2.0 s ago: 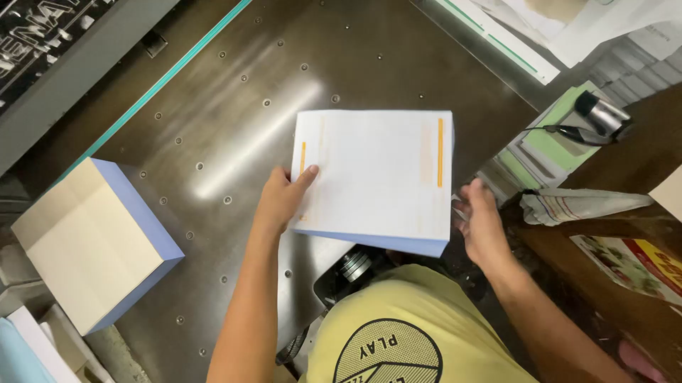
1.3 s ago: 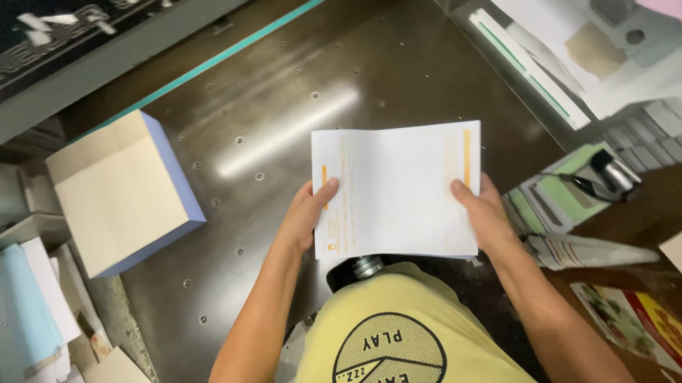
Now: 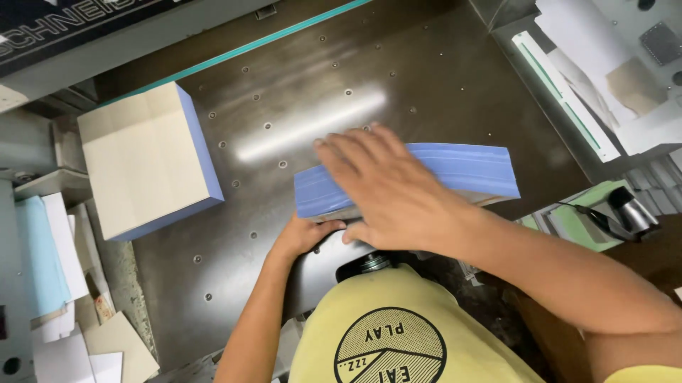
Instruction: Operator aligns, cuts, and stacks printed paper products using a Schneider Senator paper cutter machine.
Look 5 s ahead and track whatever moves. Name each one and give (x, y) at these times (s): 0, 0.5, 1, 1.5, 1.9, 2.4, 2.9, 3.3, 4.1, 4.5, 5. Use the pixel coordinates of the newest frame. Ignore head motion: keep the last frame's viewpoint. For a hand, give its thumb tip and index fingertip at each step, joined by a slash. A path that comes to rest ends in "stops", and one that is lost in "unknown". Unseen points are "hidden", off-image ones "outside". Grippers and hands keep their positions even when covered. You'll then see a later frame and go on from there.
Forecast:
printed paper stack with blue sides and red spine: (426, 183) (384, 175) (377, 190) (369, 185) (372, 187) (371, 197) (371, 187) (373, 193) (422, 200) (407, 176) (438, 106)
left hand: (344, 226)/(341, 201) (329, 203)/(262, 136) (338, 211)/(294, 158) (331, 207)/(289, 157) (328, 211)/(296, 160) (327, 218)/(296, 163) (334, 225)/(327, 199) (339, 240)/(333, 219) (318, 175)/(309, 165) (355, 251)/(345, 229) (395, 174)/(380, 158)
right hand: (345, 238)/(322, 143) (446, 178)/(455, 106) (438, 192)/(448, 132) (421, 192)/(442, 123) (411, 185)/(450, 132) (419, 189)/(444, 133) (419, 199)/(425, 166) (410, 219)/(414, 195) (452, 250)/(443, 255) (503, 213)/(502, 200) (505, 122)/(500, 118)

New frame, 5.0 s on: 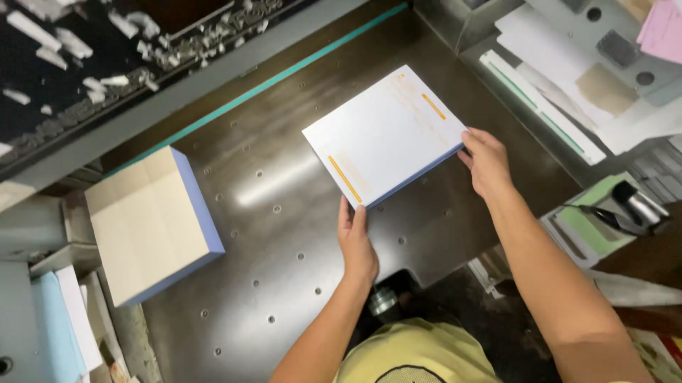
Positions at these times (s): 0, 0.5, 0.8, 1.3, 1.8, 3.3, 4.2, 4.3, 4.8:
printed paper stack with blue sides and red spine: (386, 136) (428, 48) (401, 40) (253, 79) hidden (205, 85) stops
beige cardboard sheet: (146, 226) (146, 226) (146, 226) (146, 226) (146, 226) (213, 239) (272, 83) (267, 73) hidden
left hand: (362, 206)/(349, 191) (395, 116)/(376, 110) (371, 113)/(354, 111) (225, 128)/(213, 122) (188, 112)/(193, 106) (216, 294)/(213, 280) (233, 115)/(231, 101) (219, 100)/(222, 90) (210, 91)/(205, 86)
right hand: (467, 133)/(463, 129) (493, 61)/(494, 56) (473, 53)/(473, 51) (317, 76)/(318, 69) (284, 73)/(286, 69) (247, 232)/(252, 216) (314, 73)/(314, 69) (299, 60)/(301, 56) (273, 42)/(266, 40)

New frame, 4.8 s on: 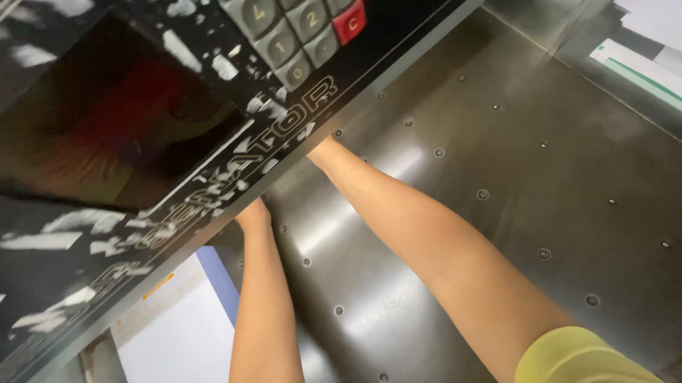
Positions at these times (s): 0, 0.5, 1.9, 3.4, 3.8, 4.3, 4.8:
left hand: (244, 175)/(238, 169) (249, 187)/(237, 181) (243, 177)/(242, 165) outside outside outside outside
right hand: (304, 104)/(296, 103) (336, 102)/(337, 99) (335, 137)/(342, 112) outside/(623, 286) outside/(638, 284) outside/(634, 287) outside/(636, 287)

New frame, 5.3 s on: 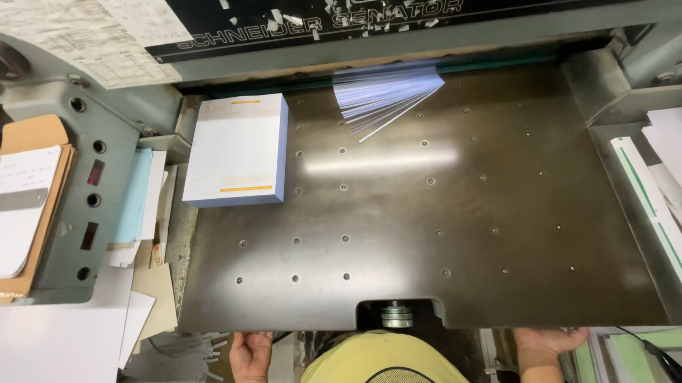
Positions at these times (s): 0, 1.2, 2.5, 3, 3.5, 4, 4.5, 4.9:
printed paper stack with blue sides and red spine: (384, 70) (384, 70) (384, 70) (384, 70) (384, 70) (384, 70) (422, 101) (464, 134)
bunch of blue paper trimmings: (384, 96) (392, 90) (260, 288) outside outside hidden hidden hidden
left hand: (235, 324)/(243, 312) (394, 108)/(386, 78) (288, 301)/(276, 306) outside outside (399, 270)/(390, 246) (359, 119)/(354, 116) (400, 168)/(393, 165)
right hand: (586, 319)/(564, 289) (545, 272)/(566, 263) (512, 249)/(511, 233) unknown

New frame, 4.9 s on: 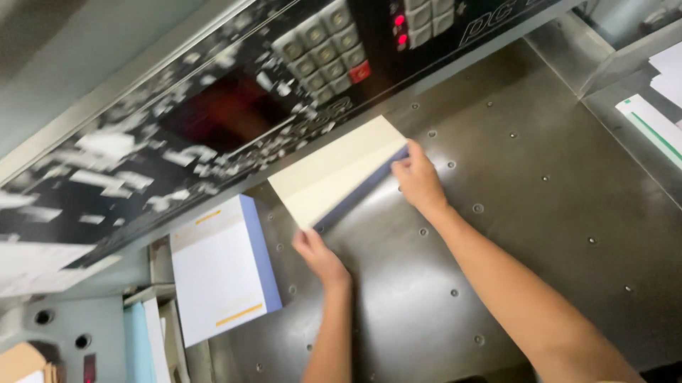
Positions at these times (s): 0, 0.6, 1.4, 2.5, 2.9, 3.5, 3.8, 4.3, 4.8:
printed paper stack with blue sides and red spine: (352, 186) (327, 290) (362, 286) outside (245, 381) (194, 269) (190, 273) (228, 316) (261, 372)
printed paper stack with blue sides: (222, 269) (222, 269) (222, 269) (222, 269) (222, 269) hidden hidden hidden outside
beige cardboard sheet: (336, 168) (388, 266) (505, 284) stops
left hand: (310, 232)/(308, 226) (313, 350)/(312, 325) (306, 320)/(324, 303) outside outside/(253, 376) (183, 291)/(195, 293) (166, 327)/(174, 313) outside/(210, 367) outside
right hand: (400, 161)/(410, 141) (442, 287)/(445, 265) (429, 314)/(419, 303) outside (325, 361)/(333, 341) (235, 255)/(258, 248) (249, 193)/(244, 176) (280, 249)/(269, 232) (312, 281)/(307, 269)

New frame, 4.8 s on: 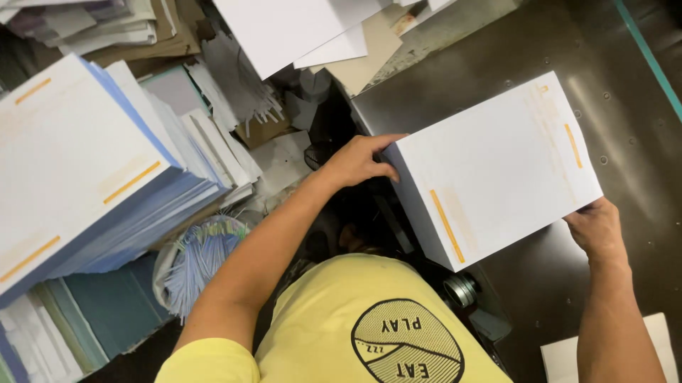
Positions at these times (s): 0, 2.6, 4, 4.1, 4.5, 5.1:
printed paper stack with blue sides and red spine: (496, 168) hidden outside outside outside outside
printed paper stack with blue sides: (416, 213) hidden outside hidden hidden hidden

